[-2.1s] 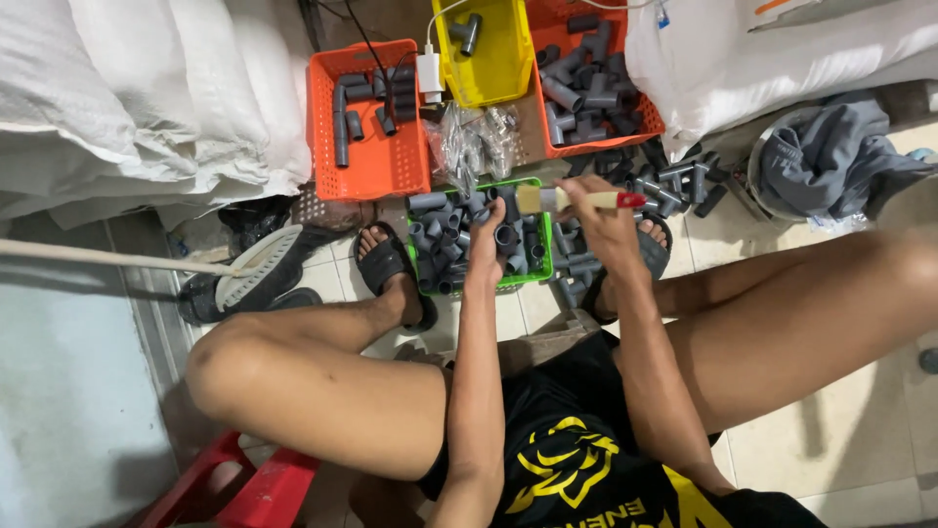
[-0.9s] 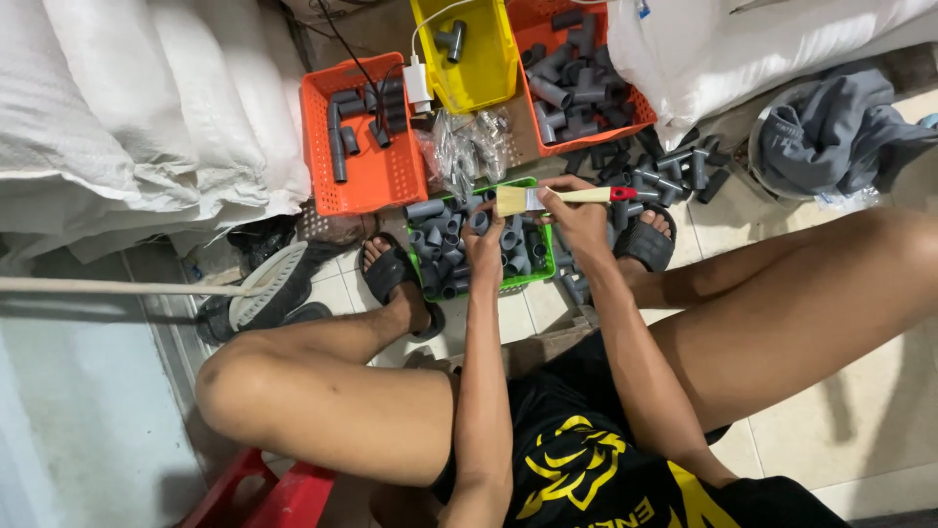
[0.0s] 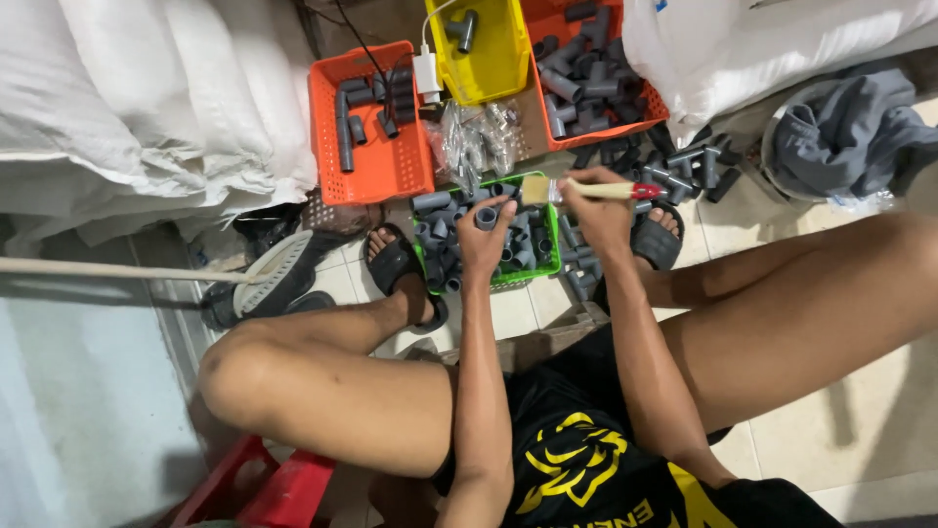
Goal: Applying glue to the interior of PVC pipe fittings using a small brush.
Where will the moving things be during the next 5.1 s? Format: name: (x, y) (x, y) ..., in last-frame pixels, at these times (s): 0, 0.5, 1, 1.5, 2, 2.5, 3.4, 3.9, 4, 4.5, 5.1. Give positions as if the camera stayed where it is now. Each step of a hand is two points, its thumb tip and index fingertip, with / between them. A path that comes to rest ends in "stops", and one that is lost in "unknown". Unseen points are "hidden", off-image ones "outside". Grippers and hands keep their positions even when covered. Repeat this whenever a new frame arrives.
small paintbrush with red-tipped handle: (589, 191) (580, 195) (575, 202) (557, 211) (557, 200) (565, 197) (557, 185) (570, 185) (558, 192) (576, 186) (572, 190)
left hand: (514, 202)/(507, 195) (506, 201)/(498, 199) (500, 201)/(497, 201) (485, 200)/(482, 200) (494, 190)/(491, 185) (506, 203)/(496, 191) (507, 223)/(504, 184) (505, 198)/(500, 202) (510, 196)/(503, 200) (491, 197)/(501, 207) (497, 200)/(492, 198)
right hand: (559, 186)/(563, 175) (549, 197)/(553, 185) (540, 210)/(541, 198) (523, 227)/(526, 211) (526, 195)/(534, 186) (541, 189)/(545, 181) (533, 190)/(545, 185) (537, 184)/(547, 181) (528, 191)/(539, 189) (544, 186)/(556, 181) (538, 188)/(550, 186)

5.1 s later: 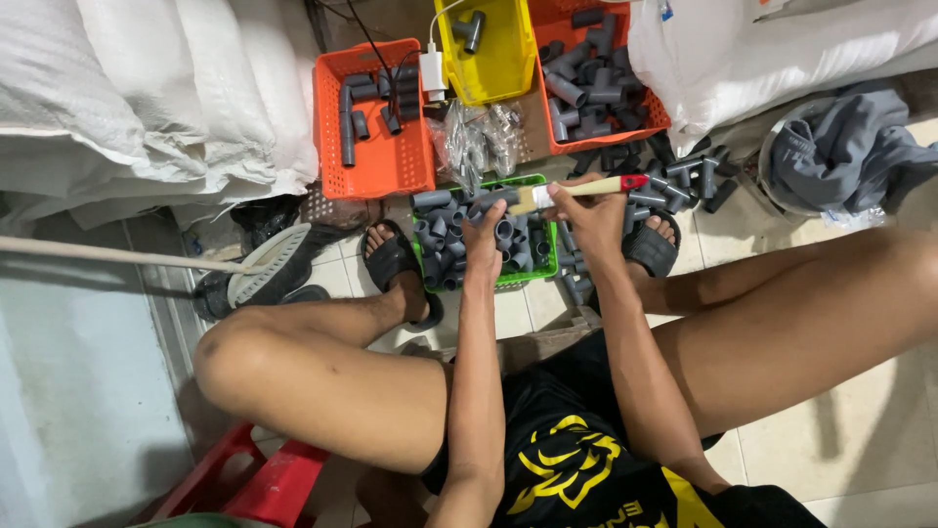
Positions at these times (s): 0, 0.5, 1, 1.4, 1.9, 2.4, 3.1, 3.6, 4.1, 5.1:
small paintbrush with red-tipped handle: (579, 191) (546, 208) (571, 198) (596, 184) (585, 198) (576, 203) (547, 214) (589, 192) (579, 201) (563, 202)
left hand: (503, 198)/(498, 196) (527, 205)/(507, 208) (524, 206)/(507, 184) (508, 204)/(509, 191) (499, 195)/(502, 203) (498, 198)/(502, 203) (485, 191)/(499, 192) (505, 200)/(492, 195) (519, 203)/(493, 184) (512, 216)/(511, 194)
right hand: (546, 187)/(558, 186) (520, 203)/(534, 199) (546, 186)/(557, 190) (562, 176)/(574, 177) (556, 188)/(567, 192) (546, 204)/(561, 199) (526, 204)/(538, 205) (560, 182)/(573, 183) (549, 204)/(558, 193) (546, 199)/(555, 199)

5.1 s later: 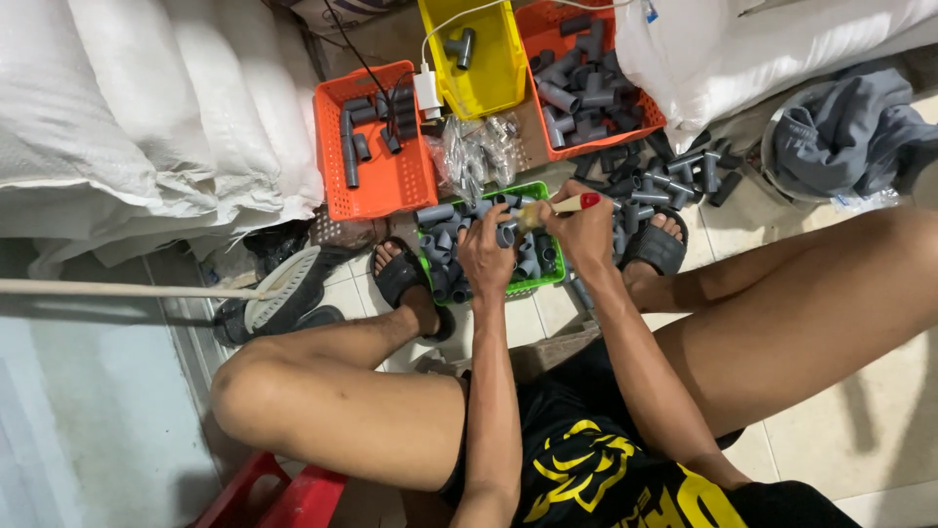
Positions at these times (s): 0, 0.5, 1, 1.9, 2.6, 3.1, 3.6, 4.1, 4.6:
small paintbrush with red-tipped handle: (560, 208) (557, 213) (560, 204) (572, 211) (585, 203) (589, 206) (580, 202) (569, 211) (573, 212)
left hand: (511, 225)/(508, 205) (489, 207)/(494, 206) (487, 188)/(506, 197) (479, 206)/(494, 200) (517, 208)/(503, 203) (542, 230)/(526, 214) (545, 233)/(529, 214) (528, 224)/(512, 208) (533, 222)/(518, 204)
right hand: (543, 206)/(553, 206) (526, 208)/(537, 204) (528, 202)/(541, 197) (544, 215)/(556, 211) (557, 201)/(567, 199) (570, 203)/(578, 208) (557, 198)/(567, 202) (542, 210)/(557, 212) (548, 208)/(560, 212)

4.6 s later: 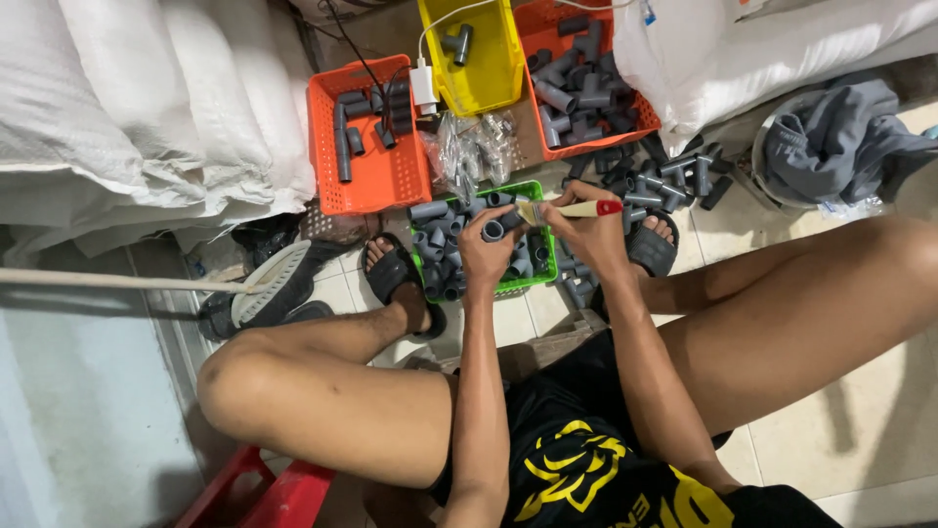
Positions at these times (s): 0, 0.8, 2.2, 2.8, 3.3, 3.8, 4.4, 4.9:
small paintbrush with red-tipped handle: (569, 211) (577, 199) (565, 209) (558, 204) (585, 200) (577, 206) (569, 209) (576, 207)
gray PVC tee fitting: (501, 226) (496, 219) (483, 216) (497, 227) stops
left hand: (529, 220)/(513, 202) (493, 198)/(497, 201) (475, 206)/(475, 209) (521, 217)/(507, 210) (488, 209)/(483, 204) (492, 207)/(489, 206) (477, 203)/(491, 216) (484, 211)/(489, 204)
right hand: (544, 206)/(556, 211) (546, 190)/(558, 189) (533, 213)/(547, 201) (534, 193)/(547, 197) (555, 189)/(567, 194) (549, 195)/(559, 200) (538, 205)/(548, 203) (549, 202)/(560, 205)

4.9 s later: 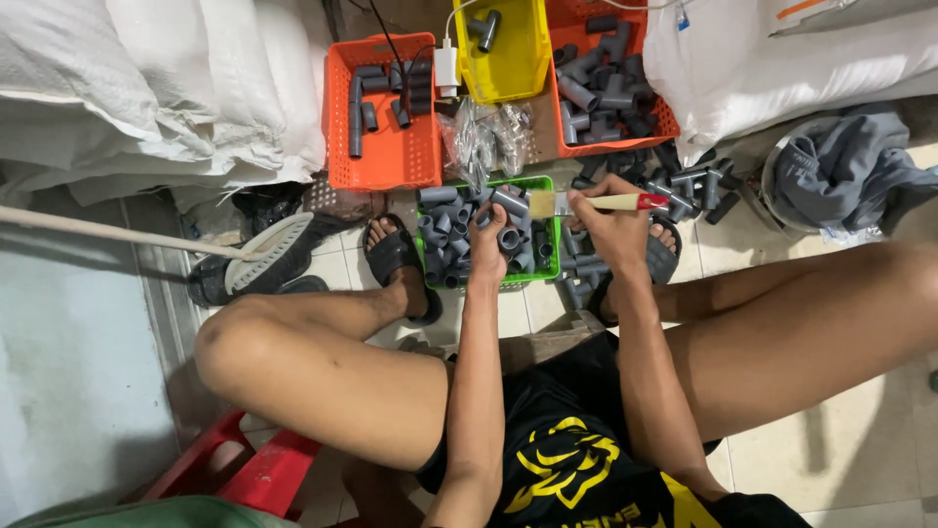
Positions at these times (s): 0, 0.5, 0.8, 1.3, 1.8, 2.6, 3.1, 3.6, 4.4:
small paintbrush with red-tipped handle: (596, 202) (590, 204) (599, 203) (585, 199) (570, 212) (573, 200) (549, 213) (565, 209) (558, 213)
gray PVC tee fitting: (503, 214) (518, 223) (525, 223) (518, 217) (492, 212) (511, 210) (504, 206) (505, 208) (509, 214)
left hand: (500, 199)/(504, 193) (542, 221)/(535, 204) (543, 223)/(542, 207) (535, 216)/(527, 202) (487, 193)/(490, 201) (504, 192)/(509, 199) (490, 189)/(510, 200) (489, 193)/(511, 200) (497, 190)/(519, 203)
right hand: (570, 195)/(580, 199) (567, 197)/(577, 206) (580, 192)/(588, 203) (560, 192)/(569, 196) (536, 217)/(549, 213) (550, 187)/(559, 188) (527, 204)/(536, 203) (536, 206)/(545, 202) (533, 224)/(543, 211)

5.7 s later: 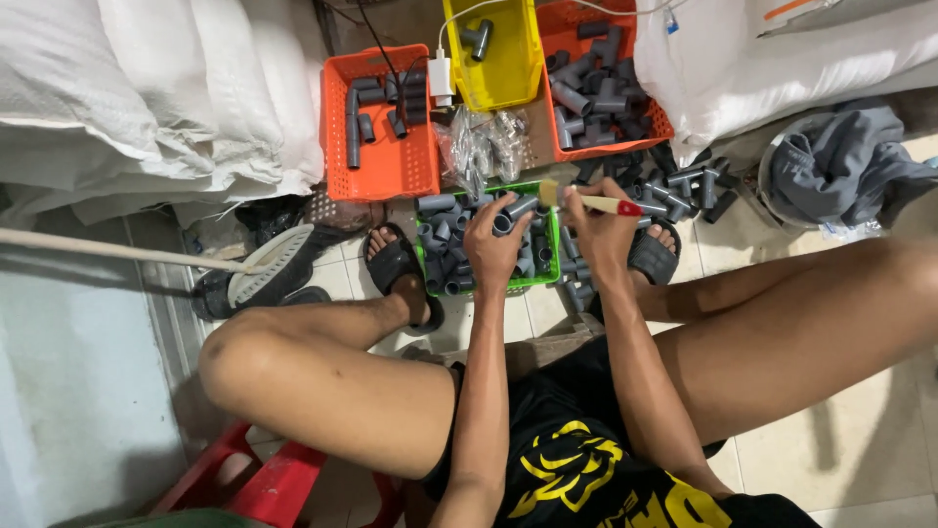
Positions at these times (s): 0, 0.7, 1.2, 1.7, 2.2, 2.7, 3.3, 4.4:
small paintbrush with red-tipped handle: (589, 201) (564, 210) (577, 208) (584, 199) (584, 204) (575, 211) (586, 201) (550, 228)
left hand: (531, 213)/(511, 190) (495, 196)/(512, 203) (494, 194)/(511, 193) (506, 202)/(518, 207) (493, 199)/(504, 202) stops
right hand: (562, 192)/(570, 197) (542, 202)/(549, 199) (547, 207)/(558, 205) (558, 189)/(567, 190) (558, 193)/(567, 197) (547, 208)/(561, 208) (560, 191)/(569, 197) (530, 236)/(537, 227)

